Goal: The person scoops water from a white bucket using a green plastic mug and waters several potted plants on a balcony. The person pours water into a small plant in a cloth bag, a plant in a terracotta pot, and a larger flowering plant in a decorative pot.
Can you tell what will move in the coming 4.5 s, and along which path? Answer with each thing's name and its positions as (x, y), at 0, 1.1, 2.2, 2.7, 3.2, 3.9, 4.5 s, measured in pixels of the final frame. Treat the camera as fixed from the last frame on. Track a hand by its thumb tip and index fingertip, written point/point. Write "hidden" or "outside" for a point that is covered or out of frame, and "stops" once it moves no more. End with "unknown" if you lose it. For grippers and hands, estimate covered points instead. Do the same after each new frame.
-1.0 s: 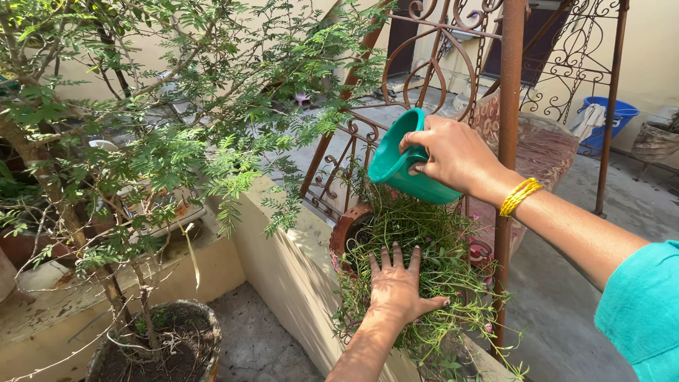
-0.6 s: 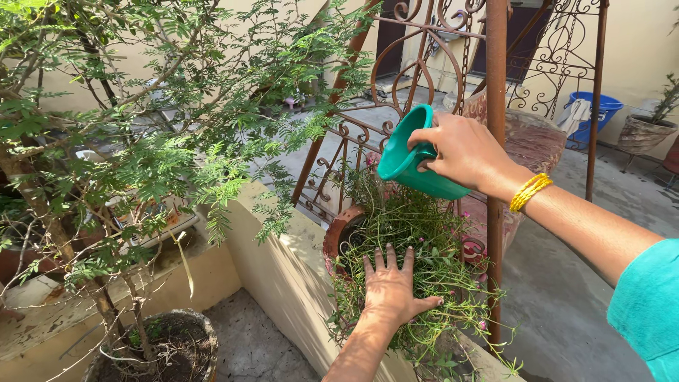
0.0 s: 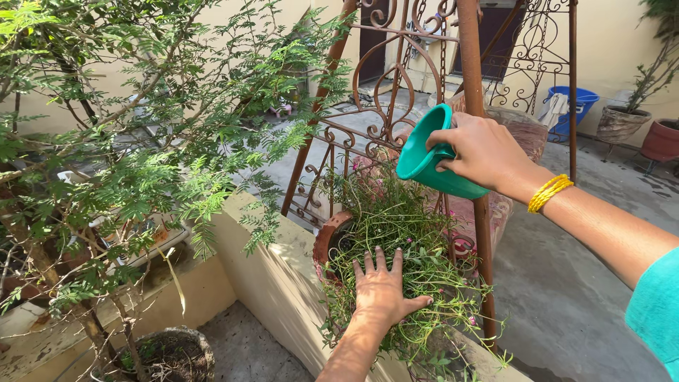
green plastic mug: (436, 158) (450, 178) (458, 168) (439, 159) (418, 158) (465, 158) (486, 182)
left hand: (429, 303)/(395, 247) (424, 280)/(394, 246) (436, 257)/(400, 200) (348, 200)/(343, 195) (347, 234)/(342, 211) (437, 226)/(422, 206) (393, 332)/(447, 352)
right hand: (441, 171)/(431, 145) (457, 199)/(448, 177) (471, 188)/(461, 167) (455, 186)/(445, 164) (437, 182)/(423, 163) (478, 176)/(473, 152) (497, 201)/(494, 176)

